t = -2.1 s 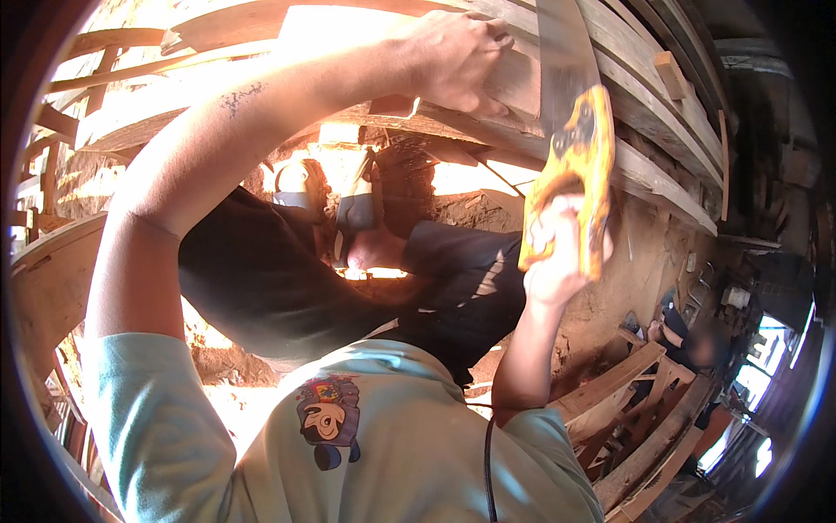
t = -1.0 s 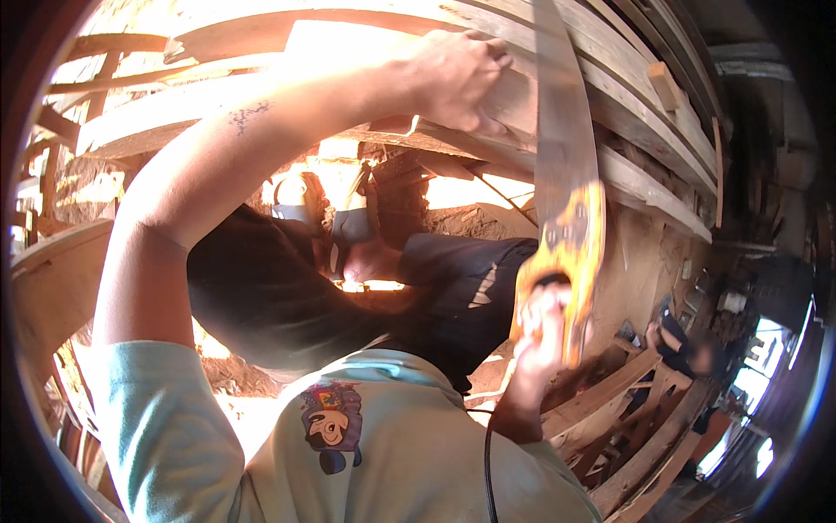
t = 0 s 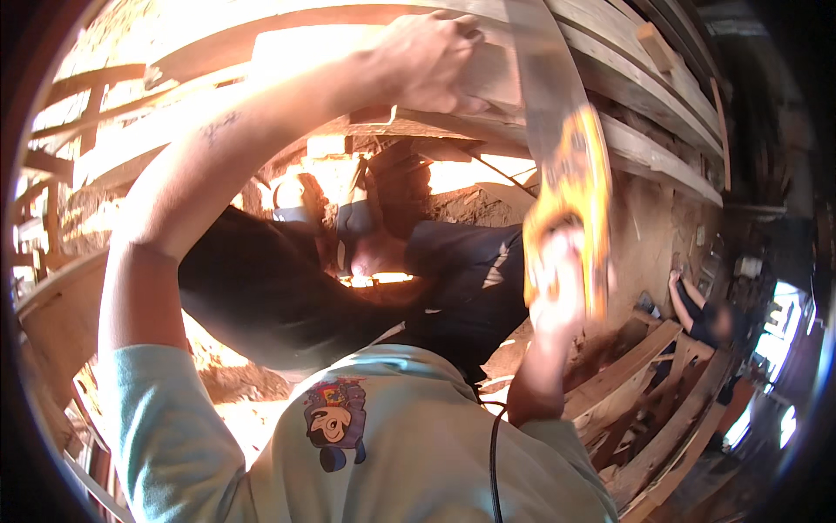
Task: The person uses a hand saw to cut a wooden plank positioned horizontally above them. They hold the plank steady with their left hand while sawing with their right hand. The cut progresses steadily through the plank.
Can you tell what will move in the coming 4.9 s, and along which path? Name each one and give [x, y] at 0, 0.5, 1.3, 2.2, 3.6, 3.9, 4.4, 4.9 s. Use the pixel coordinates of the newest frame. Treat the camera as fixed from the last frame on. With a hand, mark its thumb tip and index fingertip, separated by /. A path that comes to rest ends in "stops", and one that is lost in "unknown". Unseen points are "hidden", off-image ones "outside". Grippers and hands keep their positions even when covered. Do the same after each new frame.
hand saw with orange handle: [567, 137] [555, 104] [560, 115] [562, 151] [564, 142] [549, 206] [560, 221] [559, 218]
left hand: [481, 102]/[463, 34] [488, 116]/[451, 54] [483, 110]/[458, 51] [466, 101]/[462, 38] [476, 107]/[443, 53] [474, 109]/[457, 50] [473, 110]/[465, 40] [476, 111]/[467, 39]
right hand: [562, 241]/[558, 245] [544, 205]/[540, 210] [555, 225]/[553, 236] [554, 256]/[550, 259] [547, 250]/[544, 251] [527, 300]/[525, 297] [534, 320]/[535, 314] [537, 312]/[536, 309]

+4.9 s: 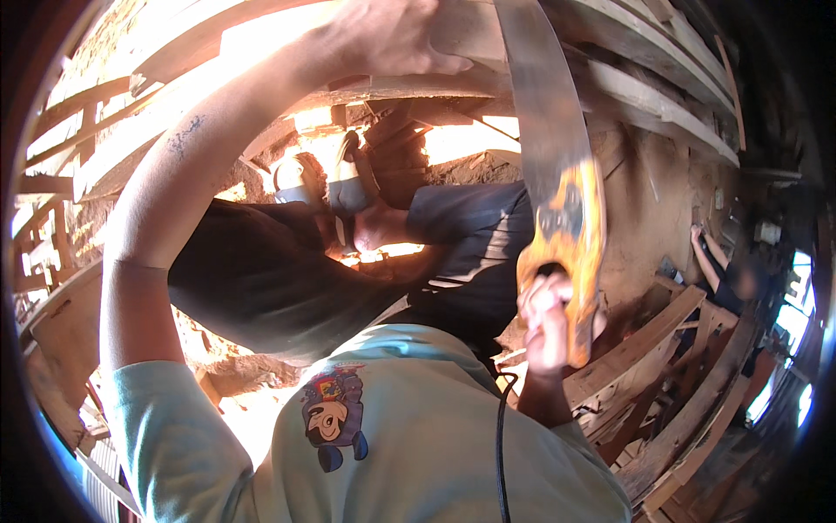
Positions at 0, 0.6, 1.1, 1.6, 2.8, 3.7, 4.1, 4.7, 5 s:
hand saw with orange handle: [559, 170] [554, 203] [542, 30] [550, 185] [548, 113] [545, 67] [551, 230] [596, 145] [573, 154]
left hand: [455, 66]/outside [450, 69]/[421, 13] [464, 63]/[437, 8] [461, 62]/[431, 8] [444, 62]/outside [454, 61]/[411, 9] [452, 64]/[402, 23] [455, 80]/[448, 8] [451, 66]/outside
right hand: [544, 278]/[543, 274] [529, 323]/[538, 319] [545, 149]/[545, 142] [539, 300]/[547, 289] [546, 228]/[547, 225] [556, 187]/[550, 190] [547, 361]/[554, 335] [563, 270]/[558, 286] [549, 266]/[548, 268]

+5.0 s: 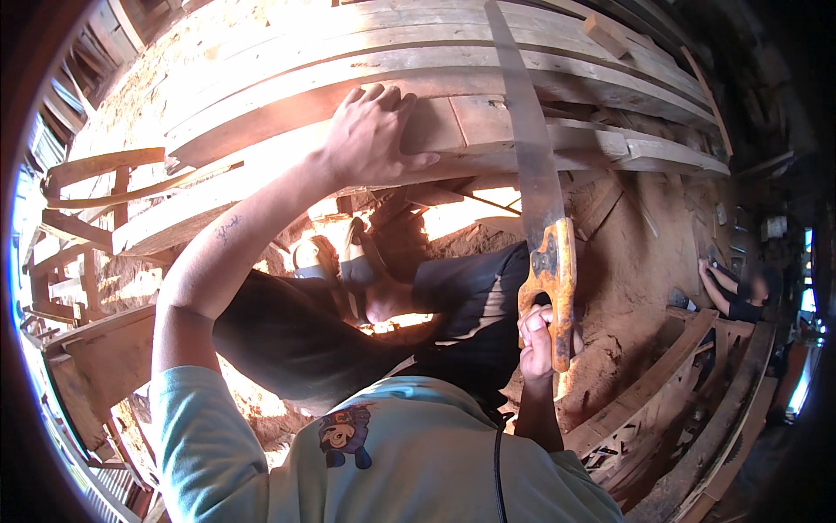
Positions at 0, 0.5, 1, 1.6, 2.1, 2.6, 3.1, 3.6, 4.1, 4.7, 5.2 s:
hand saw with orange handle: [543, 216] [522, 211] [540, 196] [599, 189] [584, 187] [592, 196] [564, 178] [562, 173] [519, 172] [512, 156] [500, 160]
left hand: [428, 158]/[410, 93] [362, 70]/[347, 55] [349, 82]/[344, 60] [350, 85]/[345, 68] [351, 90]/[347, 75] [341, 89]/[336, 69] [323, 69]/[325, 58] [292, 133]/[295, 120] [430, 157]/[396, 95] [429, 162]/[400, 90] [429, 160]/[398, 108]
right hand: [533, 318]/[532, 320] [544, 321]/[539, 327] [573, 286]/[570, 296] [590, 282]/[590, 284] [586, 266]/[586, 270] [593, 276]/[591, 283] [552, 263]/[555, 261] [555, 256]/[554, 259] [542, 280]/[542, 272] [532, 258]/[534, 256] [529, 260]/[531, 259]

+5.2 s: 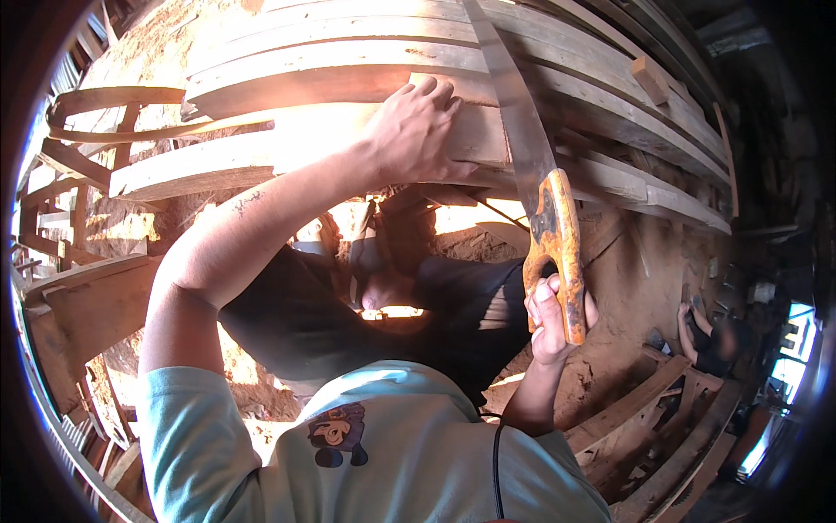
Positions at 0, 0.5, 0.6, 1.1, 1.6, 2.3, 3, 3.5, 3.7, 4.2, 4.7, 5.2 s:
hand saw with orange handle: [539, 183] [545, 213] [542, 208] [550, 218] [547, 196] [545, 159] [542, 210] [542, 227] [538, 164] [531, 169] [550, 192] [541, 182]
left hand: [467, 164]/[447, 105] [468, 166]/[451, 101] [469, 167]/[452, 102] [468, 170]/[455, 101] [475, 173]/[472, 100] [475, 165]/[474, 100] [478, 175]/[482, 104] [473, 169]/[465, 105] [469, 168]/[462, 104] [465, 165]/[453, 101] [464, 154]/[455, 92] [423, 55]/outside
right hand: [545, 285]/[547, 284] [538, 317]/[546, 313] [535, 312]/[543, 309] [546, 320]/[547, 328] [544, 301]/[547, 300] [562, 257]/[559, 262] [534, 313]/[534, 314] [523, 323]/[526, 321] [521, 266]/[523, 266] [511, 281]/[514, 279] [557, 284]/[558, 281] [543, 277]/[557, 263]

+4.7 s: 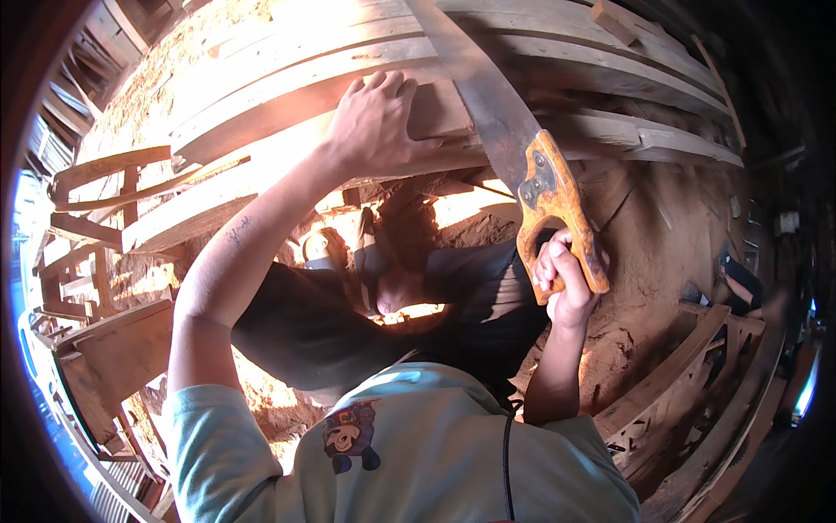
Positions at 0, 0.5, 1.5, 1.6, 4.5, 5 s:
hand saw with orange handle: [521, 154] [506, 149] [510, 142] [508, 141] [479, 84] [479, 84]
eyeglasses: hidden hidden hidden hidden [216, 186] [272, 180]
left hand: [431, 140]/[406, 83] [351, 58]/[308, 0] [242, 347]/[277, 365] [245, 345]/[280, 367] [193, 148]/[196, 140] [246, 163]/[245, 154]
right hand: [551, 249]/[552, 245] [531, 244]/[543, 226] [560, 247]/[560, 228] [559, 246]/[560, 226] unknown

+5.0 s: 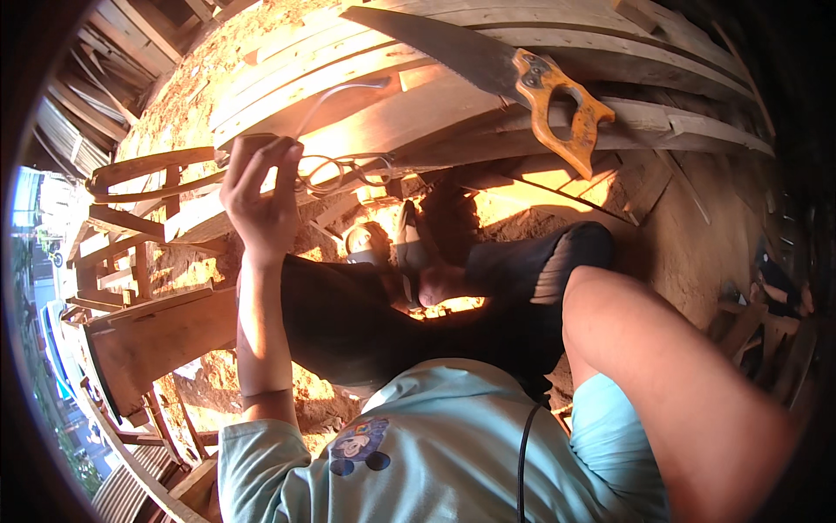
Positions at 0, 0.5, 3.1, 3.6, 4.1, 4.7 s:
eyeglasses: [316, 163] [312, 150] hidden hidden outside [593, 10]
right hand: outside [273, 369]/[225, 327] [379, 478]/[368, 451] [420, 362]/[408, 326] [433, 286]/[422, 247] [511, 303]/[473, 268]

